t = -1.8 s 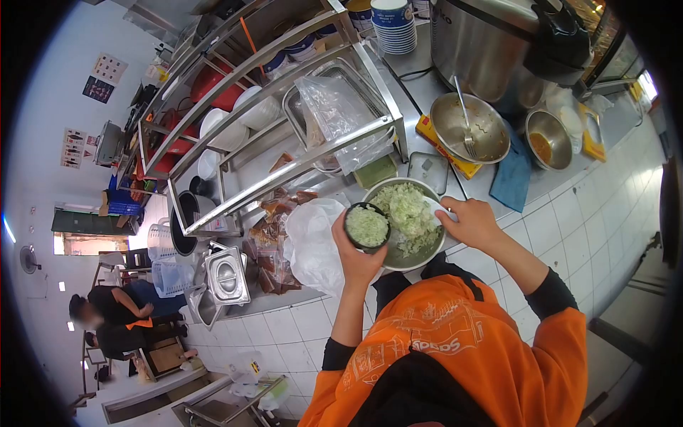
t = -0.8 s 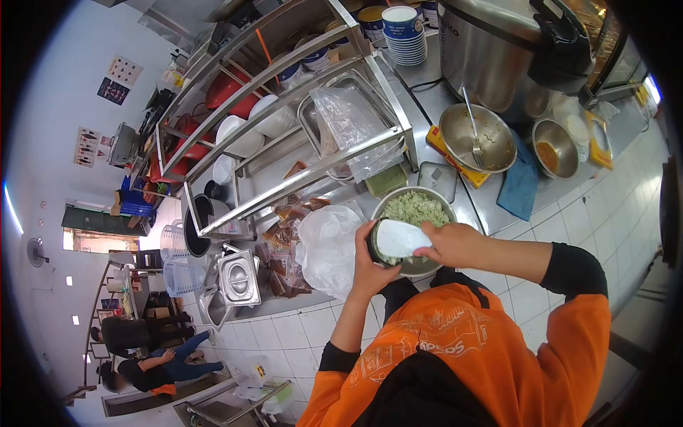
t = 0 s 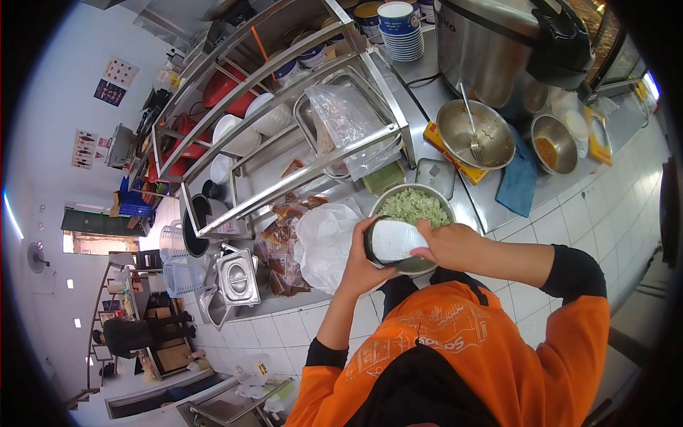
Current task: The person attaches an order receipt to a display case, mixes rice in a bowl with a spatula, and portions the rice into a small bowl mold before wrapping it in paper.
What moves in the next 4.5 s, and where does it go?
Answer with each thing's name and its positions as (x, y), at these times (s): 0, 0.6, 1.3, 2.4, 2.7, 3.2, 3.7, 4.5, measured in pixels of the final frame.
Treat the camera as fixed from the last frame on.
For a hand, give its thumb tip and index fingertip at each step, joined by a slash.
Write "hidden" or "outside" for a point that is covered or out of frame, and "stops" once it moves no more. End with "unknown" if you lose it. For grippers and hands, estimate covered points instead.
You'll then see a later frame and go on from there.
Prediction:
small black bowl mold: (380, 244) (383, 239) (378, 230) (377, 234) (381, 231) (370, 218) (380, 233) (363, 228)
white plastic rice spatula: (400, 240) (402, 223) (401, 227) (402, 212) (393, 232) (399, 238) (405, 225) (428, 230)
left hand: (399, 265)/(375, 219) (405, 257)/(371, 215) (401, 254)/(378, 212) (392, 255)/(352, 220) (357, 225)/(364, 208) (348, 207)/(360, 198) (355, 221)/(366, 206) (330, 231)/(341, 208)
right hand: (416, 256)/(430, 233) (417, 238)/(429, 222) (436, 245)/(434, 220) (421, 220)/(418, 235) (406, 249)/(414, 233) (412, 257)/(418, 232) (418, 244)/(423, 234) (441, 247)/(450, 229)

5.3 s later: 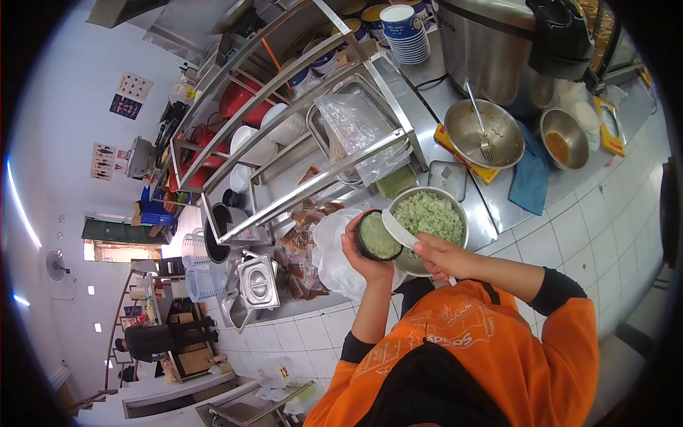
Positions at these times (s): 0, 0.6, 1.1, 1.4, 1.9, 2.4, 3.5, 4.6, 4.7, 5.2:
small black bowl mold: (379, 235) (389, 235) (358, 244) (364, 254) (398, 239) (375, 247) (381, 258) (371, 240) (396, 232) (437, 226)
white plastic rice spatula: (403, 234) (404, 239) (429, 230) stops
white paper rice wrapper: (339, 254) (339, 254) (339, 254) (339, 254) (339, 254) (339, 254) (358, 258) (331, 262) (331, 262) (341, 259)
left hand: (343, 234)/(362, 217) (357, 222)/(385, 214) (324, 243)/(340, 221) (327, 261)/(337, 247) (371, 300)/(358, 274) (358, 307)/(355, 282) (335, 221)/(337, 217) (350, 294)/(356, 283) (345, 292)/(348, 280) (332, 288)/(333, 282)
right hand: (415, 248)/(409, 253) (417, 258)/(427, 238) (439, 239)/(443, 215) (374, 240)/(363, 241) (381, 232)/(367, 236) (347, 270)/(340, 255) (361, 281)/(349, 269) (340, 262)/(334, 247) (350, 255)/(349, 239) (375, 278)/(373, 272)

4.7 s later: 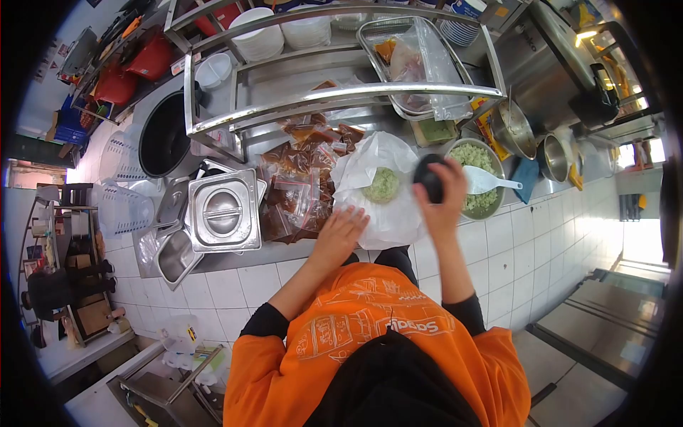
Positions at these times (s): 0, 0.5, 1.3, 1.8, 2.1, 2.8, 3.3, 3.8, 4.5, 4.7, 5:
small black bowl mold: (431, 178) (464, 185) stops
white paper rice wrapper: (379, 192) (383, 191) (392, 206) (392, 211) (389, 207) (390, 202) (392, 202) (389, 196) (387, 202) (384, 203) (355, 198)
left hand: (357, 237)/(366, 221) (347, 229)/(357, 220) (379, 243)/(396, 231) (376, 202)/(374, 177) (385, 245)/(407, 227) (387, 228)/(401, 214) (384, 218)/(395, 206) (366, 193)/(367, 185) (364, 209)/(367, 205) (367, 226)/(367, 204) (371, 231)/(368, 212)
right hand: (416, 187)/(432, 166) (409, 222)/(412, 214) (406, 199)/(420, 181) (403, 180)/(403, 167) (406, 184)/(413, 170) (401, 198)/(390, 181) (410, 224)/(401, 212) (414, 200)/(414, 188) (398, 223)/(410, 202) (379, 222)/(407, 195) (351, 216)/(371, 183)

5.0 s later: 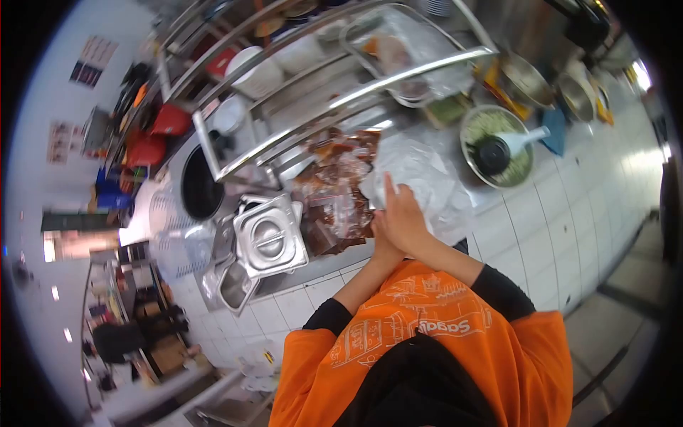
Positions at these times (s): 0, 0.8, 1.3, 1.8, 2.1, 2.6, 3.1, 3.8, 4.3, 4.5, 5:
small black bowl mold: (491, 155) (491, 155) (491, 155) (491, 155) (491, 155) (491, 155) (490, 156) (454, 142) (459, 142) (448, 150) (490, 148)
white plastic rice spatula: (515, 142) (515, 142) (515, 142) (515, 142) (515, 142) (515, 142) (510, 143) (501, 138) (494, 146) (507, 136) (507, 132)
white paper rice wrapper: (386, 196) (374, 188) (396, 124) (408, 117) (400, 123) stops
left hand: (411, 225)/(404, 207) (384, 213)/(375, 188) (425, 224)/(419, 198) unknown
right hand: (383, 215)/(394, 179) (383, 197)/(380, 162) (397, 117)/(394, 103) (411, 112)/(420, 97) (410, 174)/(407, 154) (421, 170)/(419, 165) (525, 141)/(526, 129) (515, 143)/(519, 143) (503, 146)/(503, 141) (516, 136)/(514, 131) (534, 145)/(532, 135)

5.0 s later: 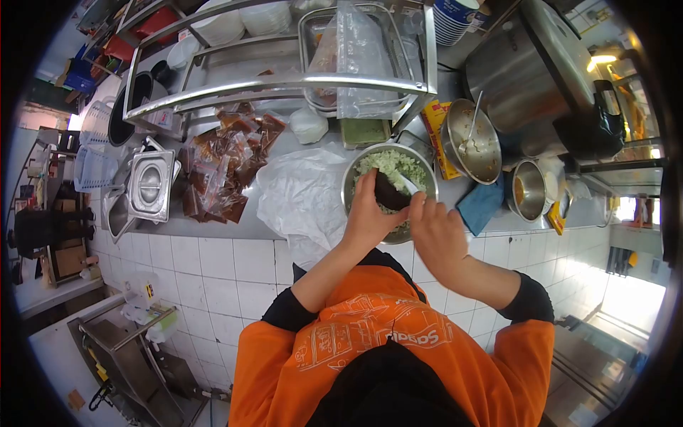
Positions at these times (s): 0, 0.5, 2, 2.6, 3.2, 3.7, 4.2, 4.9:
small black bowl mold: (390, 191) (380, 192) (371, 163) (386, 196) (373, 187) (377, 202) (373, 181) (373, 186)
white plastic rice spatula: (408, 185) (407, 194) (400, 203) (425, 191) (431, 176) (393, 203) (394, 198) (390, 191)
left hand: (407, 211)/(375, 167) (390, 219)/(375, 167) (388, 188)/(346, 155) (397, 222)/(379, 173) (388, 221)/(366, 164) (365, 169)/(384, 172) (371, 152)/(388, 156) (377, 159)/(385, 158)
right hand: (424, 215)/(426, 203) (436, 210)/(439, 207) (403, 210)/(408, 203) (429, 213)/(436, 202) (445, 204)/(458, 191) (405, 227)/(422, 210) (407, 225)/(422, 211) (404, 218)/(416, 206)

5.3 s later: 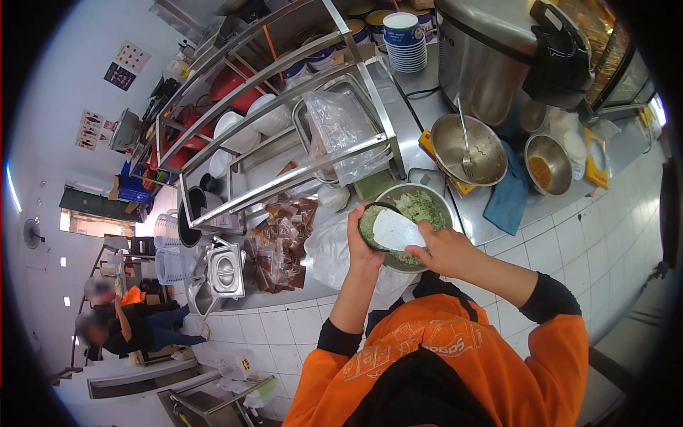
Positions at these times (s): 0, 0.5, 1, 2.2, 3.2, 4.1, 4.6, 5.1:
small black bowl mold: (380, 226) (382, 230) (375, 243) (378, 247) (347, 259) (324, 251) (325, 251) (316, 251)
white plastic rice spatula: (399, 232) (398, 230) (394, 240) (390, 245) (411, 228) stops
left hand: (358, 206)/(374, 203) (356, 239)/(364, 212) (341, 239)/(361, 224) (355, 223)/(375, 219) (327, 285)/(328, 265) (318, 285)/(316, 272) (321, 263)/(332, 246) (315, 263)/(323, 241)
right hand: (411, 251)/(426, 231) (410, 252)/(417, 241) (406, 256)/(410, 249) (404, 262)/(414, 241) (359, 240)/(343, 243) (328, 252)/(329, 234) (347, 270)/(355, 246) (319, 267)/(324, 237)

